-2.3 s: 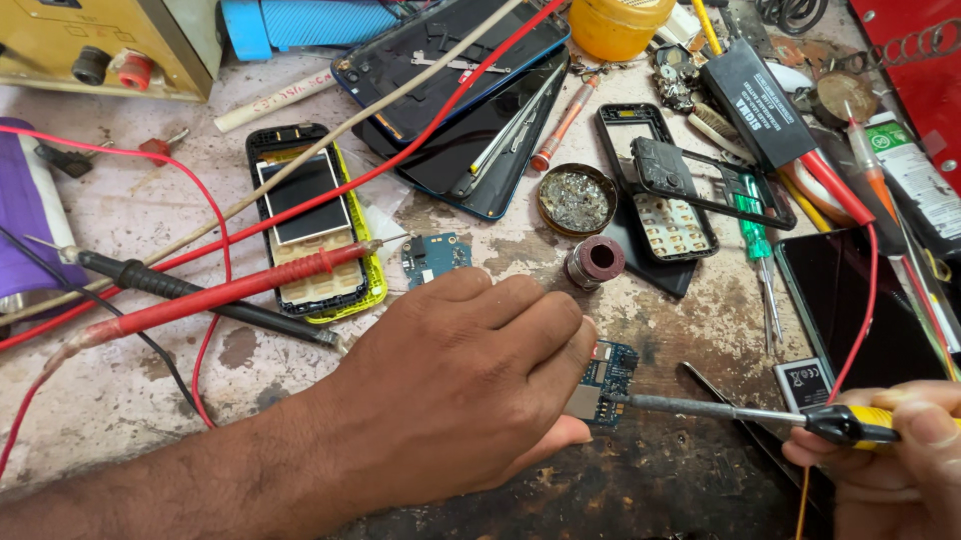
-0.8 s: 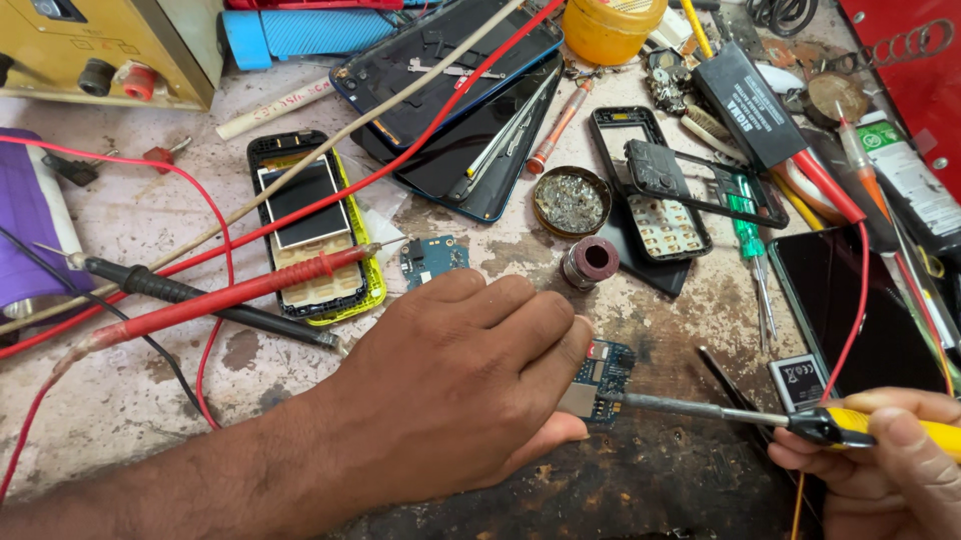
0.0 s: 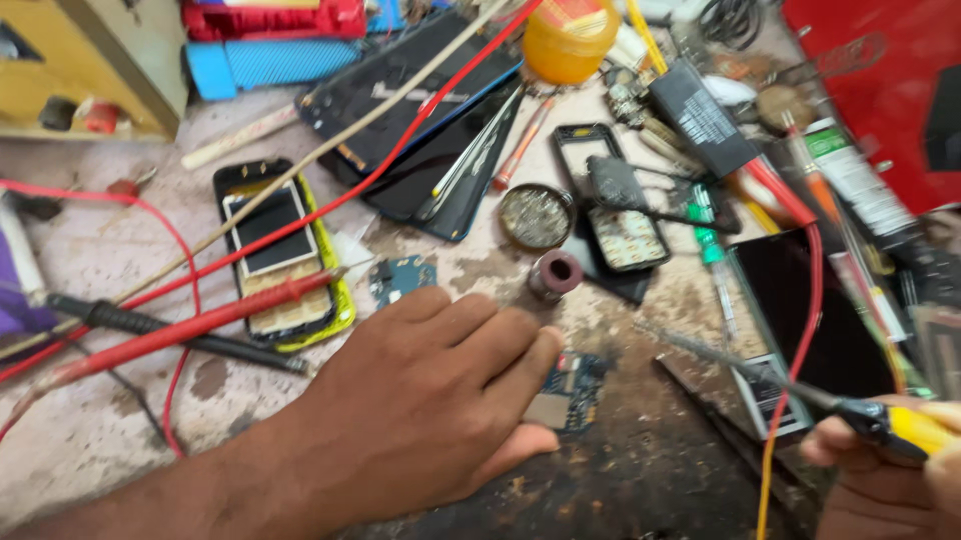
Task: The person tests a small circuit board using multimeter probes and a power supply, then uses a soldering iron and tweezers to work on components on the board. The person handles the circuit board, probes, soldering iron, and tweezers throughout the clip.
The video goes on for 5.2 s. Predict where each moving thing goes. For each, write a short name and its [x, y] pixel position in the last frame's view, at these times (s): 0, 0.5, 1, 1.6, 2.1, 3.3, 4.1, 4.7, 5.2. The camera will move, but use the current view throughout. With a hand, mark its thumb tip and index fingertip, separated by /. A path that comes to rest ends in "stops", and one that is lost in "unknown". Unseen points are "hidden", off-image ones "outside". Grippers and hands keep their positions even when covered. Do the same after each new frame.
yellow-handled soldering iron: [901, 426] outside outside [925, 86] stops
long metal tweezers: [728, 432] [728, 432] [728, 432] [801, 429] [882, 426] [791, 451] [797, 456] [787, 452] [786, 447]
small blue circuit board with metal shield: [568, 391] [583, 406] [628, 402] [620, 379] stops
left hand: [537, 455]/[542, 342] [555, 470]/[559, 350] [590, 455]/[605, 355] [589, 430]/[602, 336] [585, 427]/[593, 335] stops
right hand: [906, 410]/[844, 412] outside [907, 56]/outside [750, 426]/[766, 403] [745, 389]/[743, 360] [657, 418]/[697, 391] [658, 418]/[690, 392] stops

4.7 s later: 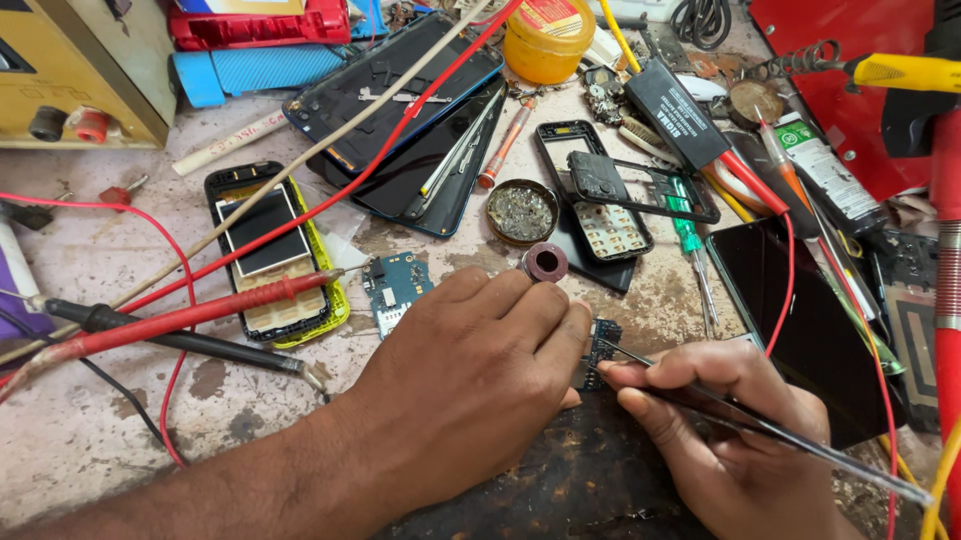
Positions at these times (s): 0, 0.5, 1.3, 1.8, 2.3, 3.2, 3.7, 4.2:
long metal tweezers: [761, 424] [762, 420] [759, 423] [759, 424] [748, 442] [763, 418] [791, 428] [774, 407]
left hand: [566, 410]/[574, 316] [564, 410]/[571, 317] [564, 410]/[571, 317] [545, 375]/[566, 317] [563, 405]/[564, 318] [564, 403]/[573, 316] [554, 397]/[574, 334] [569, 417]/[578, 320]
right hand: [638, 399]/[667, 379] [638, 399]/[664, 375] [631, 399]/[662, 379] [633, 398]/[662, 375] [632, 406]/[666, 387] [643, 400]/[668, 370] [658, 406]/[685, 370] [670, 402]/[690, 376]

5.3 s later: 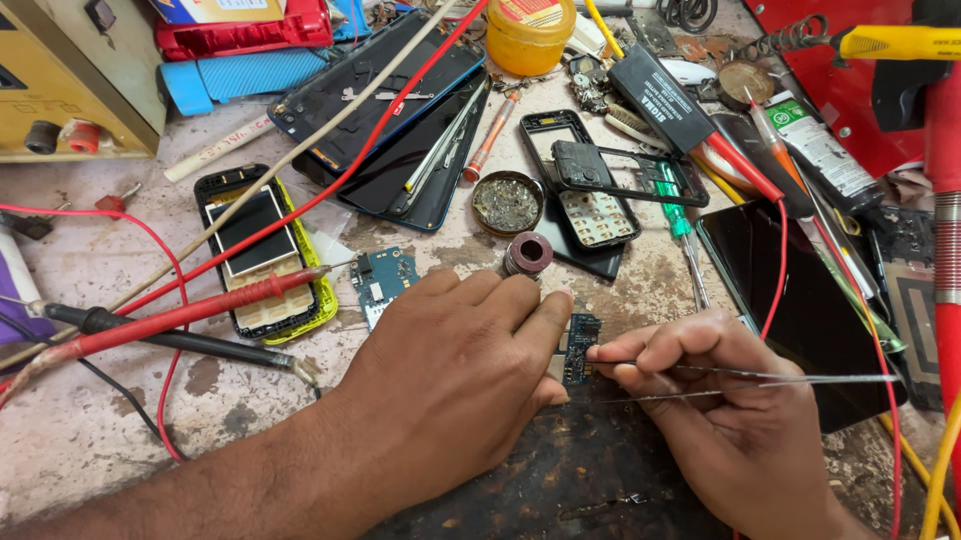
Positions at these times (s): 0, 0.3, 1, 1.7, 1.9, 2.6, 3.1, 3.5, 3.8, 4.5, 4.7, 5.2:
long metal tweezers: [739, 382] [740, 376] [735, 398] [733, 406] [732, 406] [730, 400] [728, 388] [730, 378] [724, 374] [731, 386] stops
right hand: [634, 381]/[652, 364] [636, 377]/[655, 358] [627, 392]/[653, 371] [615, 390]/[636, 377] [619, 391]/[636, 378] [622, 400]/[635, 384] [624, 394]/[639, 378] [626, 387]/[637, 374] [623, 386]/[634, 370] [623, 390]/[634, 375] stops

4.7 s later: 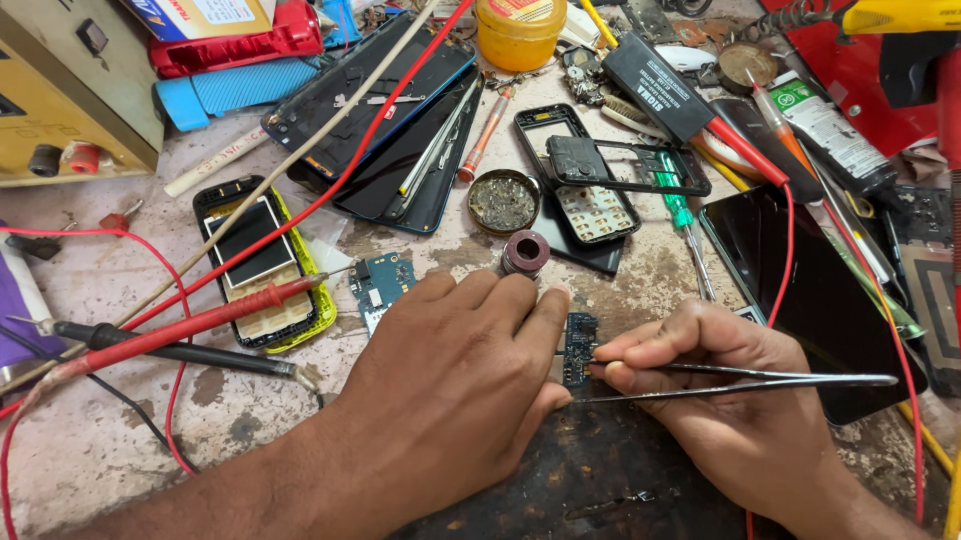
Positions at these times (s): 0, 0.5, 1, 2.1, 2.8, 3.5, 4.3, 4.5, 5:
long metal tweezers: [733, 381] [728, 382] [774, 373] [764, 396] [747, 405] [747, 402] [779, 416] [771, 420] [750, 417]
small blue circuit board with metal shield: [577, 348] [575, 348] [578, 352] [577, 355] [576, 355] [578, 355] [561, 360] [564, 362] [572, 365]
left hand: [557, 404]/[553, 299] [554, 403]/[544, 303] [557, 407]/[542, 301] [557, 412]/[549, 304] [556, 412]/[548, 305] [557, 408]/[546, 309] [563, 422]/[546, 308] [558, 419]/[536, 337] [561, 415]/[539, 345]
right hand: [623, 386]/[634, 370] [624, 393]/[638, 372] [660, 369]/[662, 327] [637, 399]/[633, 372] [623, 404]/[620, 377] [624, 404]/[622, 377] [660, 411]/[673, 375] [646, 422]/[660, 385] [631, 416]/[627, 392]

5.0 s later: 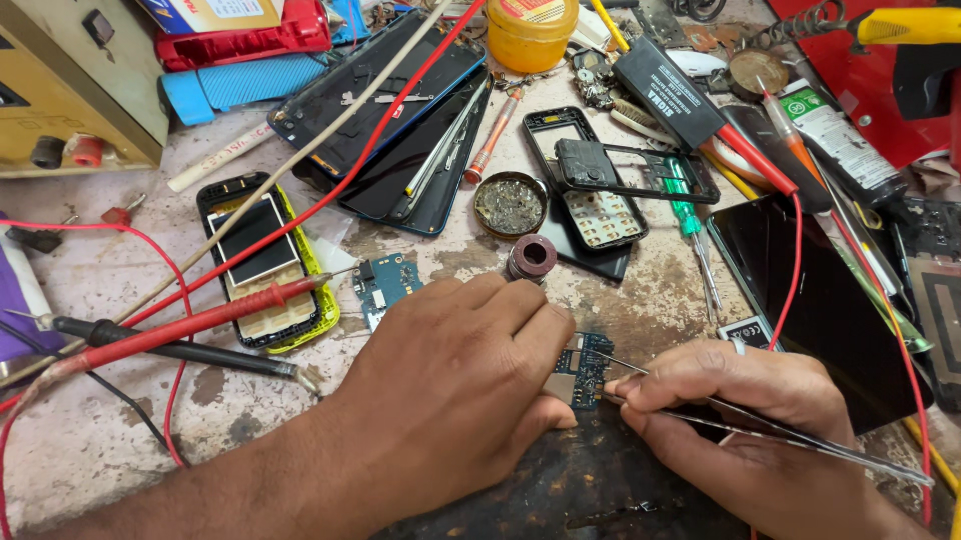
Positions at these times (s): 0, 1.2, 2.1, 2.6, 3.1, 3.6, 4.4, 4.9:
long metal tweezers: [758, 428] [755, 439] [768, 446] [761, 439] [751, 435] [753, 450] stops
left hand: [567, 422]/[546, 350] [567, 425]/[550, 357] [565, 421]/[553, 353] [565, 421]/[552, 350] [564, 421]/[554, 351] [559, 420]/[563, 337] [560, 418]/[558, 346] [560, 419]/[558, 346]
right hand: [636, 423]/[633, 399] [621, 421]/[645, 418] [626, 429]/[640, 401] [639, 425]/[652, 406] [636, 420]/[655, 410] [633, 425]/[649, 418] stops

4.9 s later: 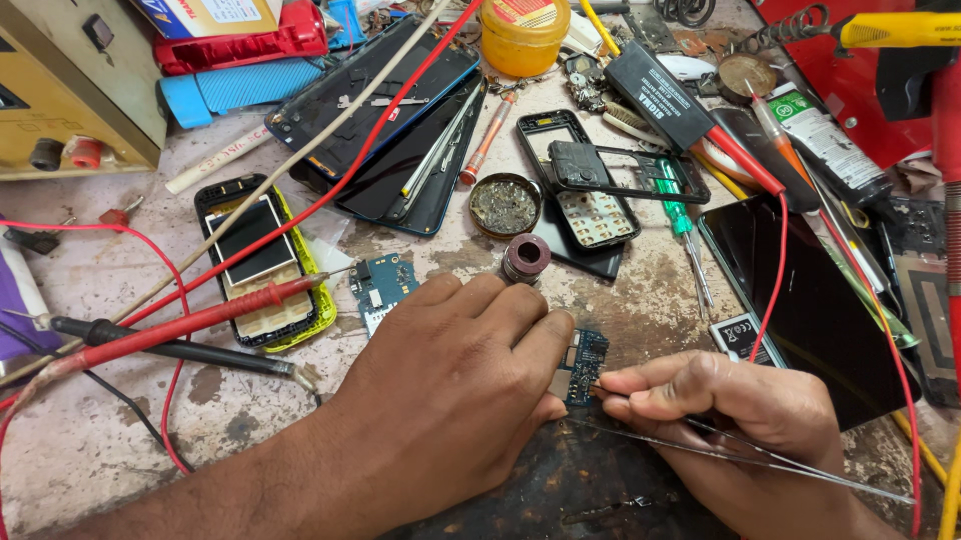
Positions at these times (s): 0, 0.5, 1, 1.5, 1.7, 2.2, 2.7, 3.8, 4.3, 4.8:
long metal tweezers: [746, 451] [747, 448] [747, 455] [747, 456] [747, 456] [741, 463] [743, 441] [743, 404] [742, 426] [744, 445]
left hand: [556, 415]/[553, 343] [557, 416]/[559, 337] [556, 417]/[558, 338] [558, 413]/[556, 341] [556, 417]/[554, 345] [558, 415]/[552, 343] [557, 414]/[560, 335] [558, 415]/[567, 324] [557, 419]/[556, 339] [558, 416]/[557, 334]
right hand: [626, 423]/[643, 416] [627, 423]/[648, 416] [631, 421]/[645, 417] [626, 423]/[646, 419] [622, 423]/[646, 420] [619, 424]/[649, 417] [626, 422]/[645, 412] [634, 413]/[653, 396] [628, 415]/[648, 404] [622, 418]/[639, 411]

